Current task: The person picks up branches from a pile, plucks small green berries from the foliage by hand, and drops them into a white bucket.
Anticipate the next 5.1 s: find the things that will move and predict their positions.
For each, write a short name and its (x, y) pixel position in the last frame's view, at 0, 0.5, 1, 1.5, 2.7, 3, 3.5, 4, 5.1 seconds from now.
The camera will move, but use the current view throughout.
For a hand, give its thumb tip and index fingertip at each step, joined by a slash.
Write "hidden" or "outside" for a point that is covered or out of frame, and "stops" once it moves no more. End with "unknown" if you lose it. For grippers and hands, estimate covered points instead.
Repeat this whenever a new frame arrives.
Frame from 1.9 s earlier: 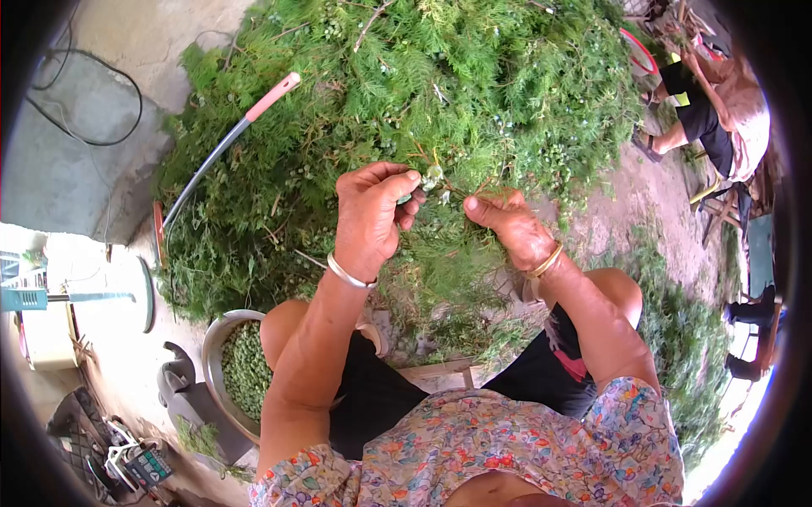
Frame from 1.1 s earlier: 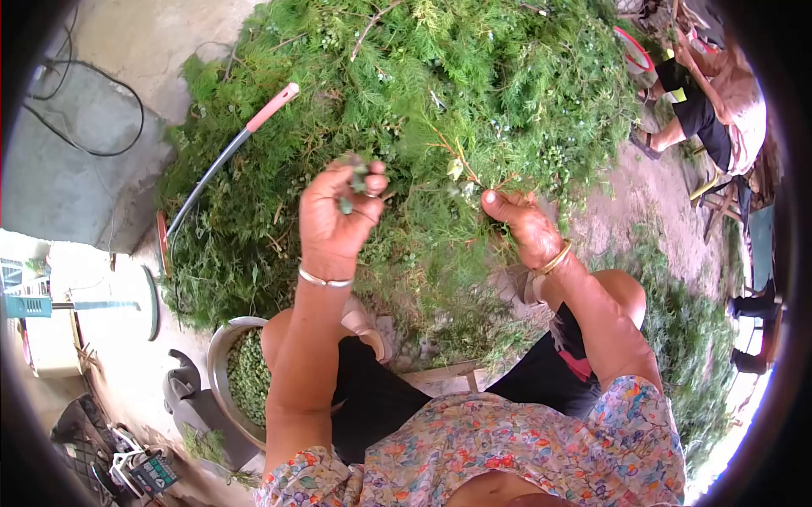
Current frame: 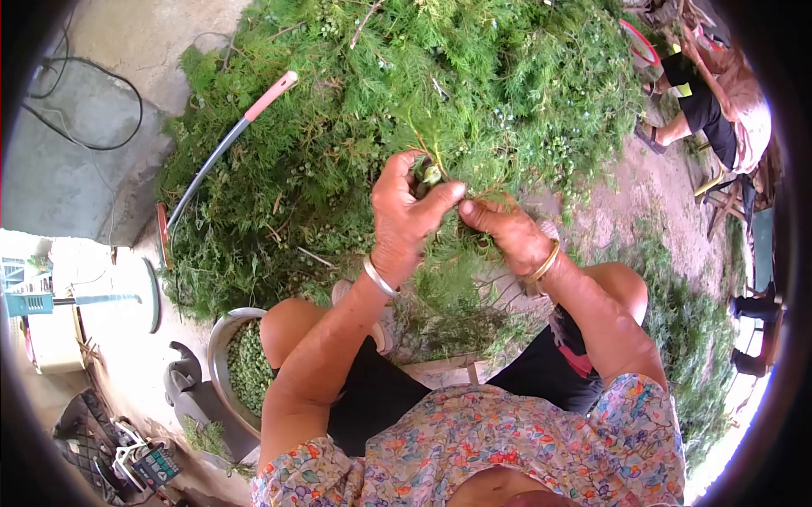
forked cypress sprig: (457, 195) (473, 183) (477, 184) (459, 193) (561, 114) (609, 119) hidden hidden hidden
handful of green berries: (425, 181) (401, 171) (420, 226) (414, 237) (215, 300) hidden hidden hidden hidden
left hand: (452, 183)/(430, 161) (418, 182)/(420, 174) (448, 200)/(448, 195) (446, 205)/(446, 199) (207, 277)/(213, 277) (246, 384)/(222, 370) (310, 262)/(300, 236) (405, 269)/(407, 269) (397, 263)/(398, 262)
right hand: (463, 201)/(448, 208) (482, 187)/(467, 196) (489, 188)/(474, 210) (475, 193)/(472, 205) (568, 123)/(561, 123) (608, 138)/(600, 137) (717, 280)/(715, 268) (575, 211)/(574, 192) (534, 242)/(540, 222)

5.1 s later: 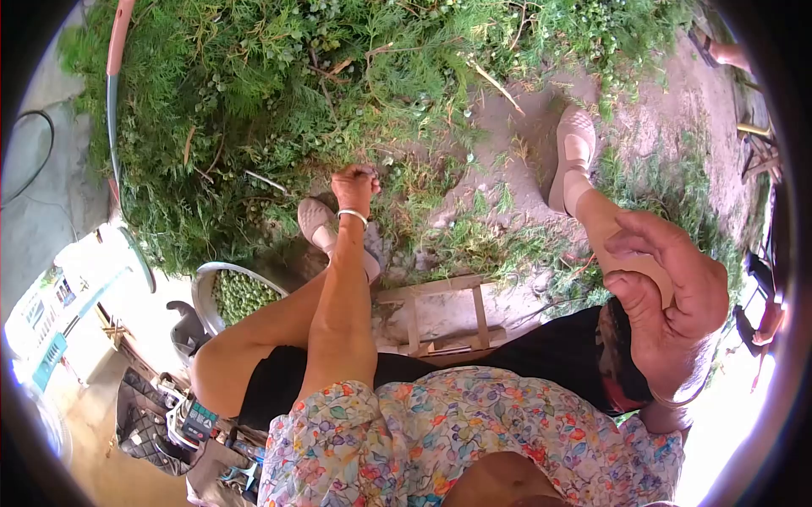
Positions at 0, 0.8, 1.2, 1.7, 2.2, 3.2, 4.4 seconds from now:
small cypress sprig: hidden (400, 137) (596, 155) (555, 209) (651, 227) (555, 180) (660, 227)
handful of green berries: hidden hidden hidden hidden (428, 230) hidden (530, 255)
left hand: (372, 170)/(373, 169) (400, 146)/(392, 137) (564, 169)/(555, 111) (525, 155)/(510, 117) (391, 156)/(431, 181) (469, 145)/(479, 123) (564, 210)/(554, 167)
right hand: (610, 272)/(629, 214) (610, 263)/(617, 207) (613, 210)/(634, 192) (589, 217)/(592, 217) (668, 226)/(681, 264) (638, 255)/(631, 249) (625, 275)/(638, 241)

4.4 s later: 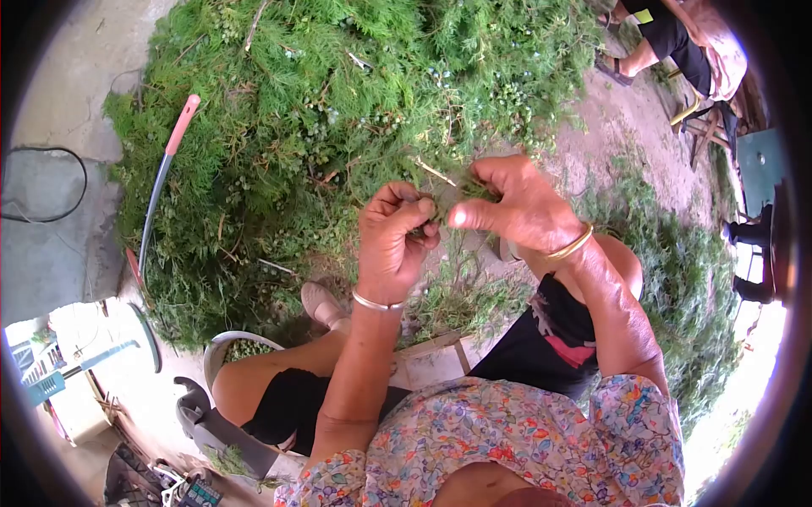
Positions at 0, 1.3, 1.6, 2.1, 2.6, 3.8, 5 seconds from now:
small cypress sprig: (472, 190) (458, 201) (550, 148) hidden hidden hidden hidden
left hand: (426, 202)/(419, 188) (223, 377)/(222, 372) (205, 359)/(198, 352) (328, 240)/(327, 221) (392, 217)/(393, 216) (413, 270)/(415, 267) (409, 211)/(409, 202)
right hand: (453, 212)/(475, 206) (523, 152)/(514, 152) (566, 129)/(565, 131) (684, 254)/(695, 235) (536, 192)/(528, 157) (501, 232)/(503, 194) (398, 167)/(427, 129)

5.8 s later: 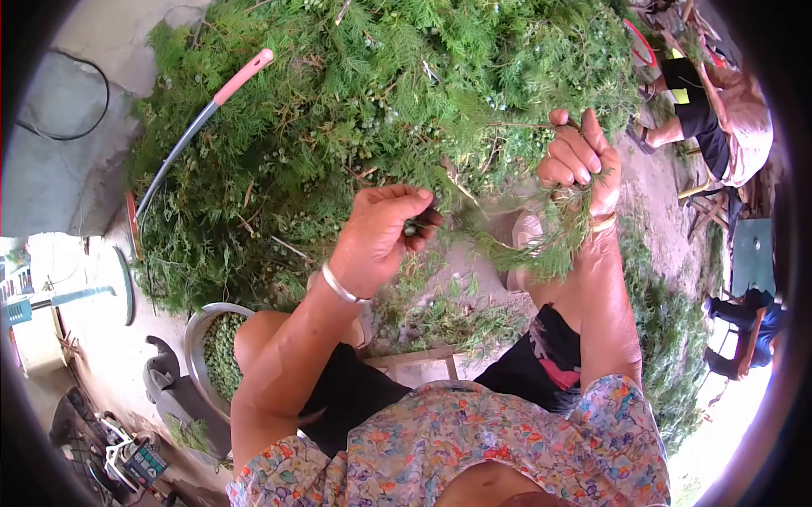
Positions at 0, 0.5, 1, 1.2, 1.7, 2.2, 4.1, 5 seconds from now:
thin leafy cypress branch: (558, 222) (553, 238) (529, 227) (537, 227) (558, 243) (555, 249) (561, 179) (656, 300)
handful of green berries: (415, 224) (451, 245) (418, 227) (405, 220) (375, 204) (434, 253) hidden hidden
left hand: (424, 193)/(429, 202) (468, 211)/(472, 231) (451, 219)/(449, 224) (419, 186)/(419, 195) (375, 169)/(382, 175) (455, 228)/(457, 230) (203, 353)/(203, 350) (240, 289)/(220, 258)
right hand: (593, 111)/(567, 116) (613, 113)/(586, 115) (595, 113)/(559, 120) (571, 122)/(532, 141) (590, 133)/(560, 166) (609, 127)/(577, 145) (553, 138)/(529, 160) (688, 300)/(679, 301)

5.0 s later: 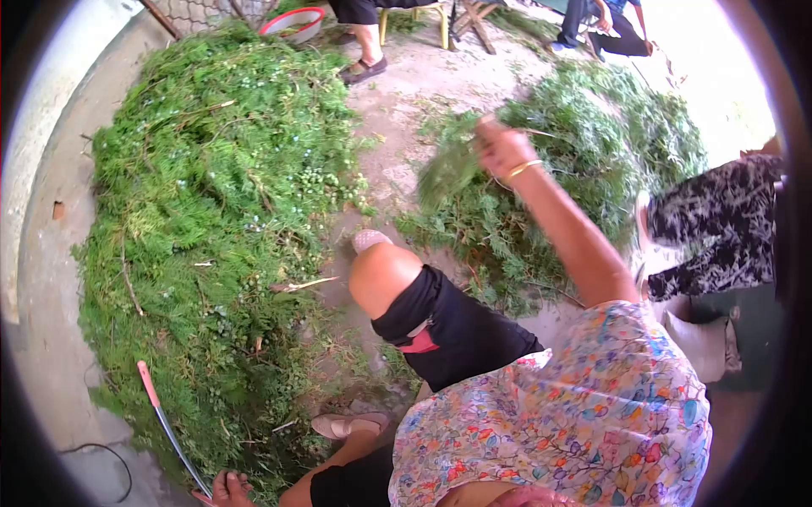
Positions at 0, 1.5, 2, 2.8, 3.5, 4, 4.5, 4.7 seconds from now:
brown-stemmed cypress branch: hidden hidden (299, 363) (191, 332) (198, 304) (197, 297) (203, 294) (199, 291)
left hand: (232, 477)/(218, 472) (302, 376)/(284, 372) (322, 353)/(317, 352) (192, 373)/(185, 347) (187, 369)/(185, 364) (217, 355)/(218, 361) (222, 343)/(228, 351) (221, 342)/(223, 351)
right hand: (479, 119)/(476, 131) (243, 332)/(248, 328) (241, 330)/(245, 327) (199, 323)/(207, 336) (196, 295)/(202, 301) (206, 316)/(218, 315) (218, 314)/(224, 311) (212, 308)/(224, 311)

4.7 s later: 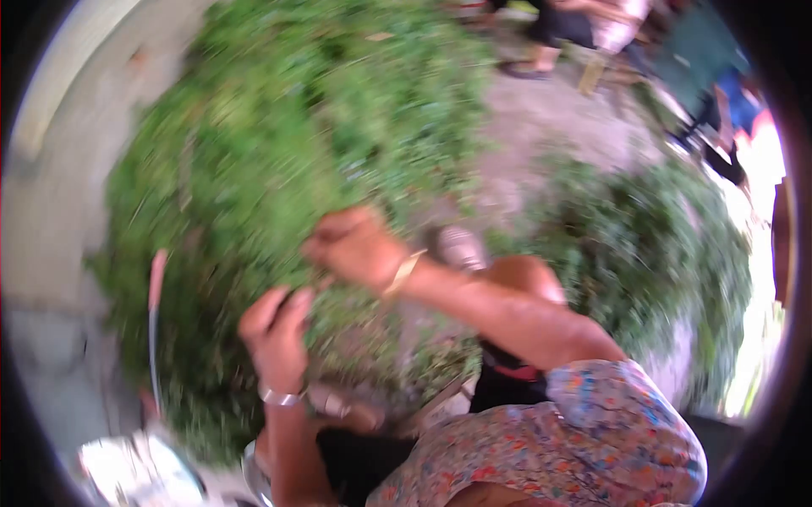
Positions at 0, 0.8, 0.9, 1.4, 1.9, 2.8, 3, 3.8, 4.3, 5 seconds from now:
brown-stemmed cypress branch: (302, 222) (294, 258) (291, 261) (312, 227) (297, 231) (326, 187) (313, 219) (292, 266) stops
handful of green berries: hidden hidden hidden hidden (280, 332) (304, 344) (309, 338) (309, 322) (315, 327) (311, 328)
left hand: (303, 295)/(298, 305) (270, 306)/(277, 309) (289, 315)/(293, 320) (277, 318)/(284, 321) (264, 307)/(281, 310) (291, 316)/(304, 323) (298, 312)/(309, 325) (294, 295)/(312, 289) (313, 302)/(320, 291) (297, 303)/(318, 287)
right hand: (311, 250)/(323, 259) (295, 238)/(297, 252) (294, 242)/(296, 256) (310, 217)/(310, 231) (308, 213)/(308, 225) (330, 187)/(329, 202) (321, 204)/(320, 219) (299, 263)/(305, 267) (305, 262)/(309, 267) (305, 255)/(305, 261)

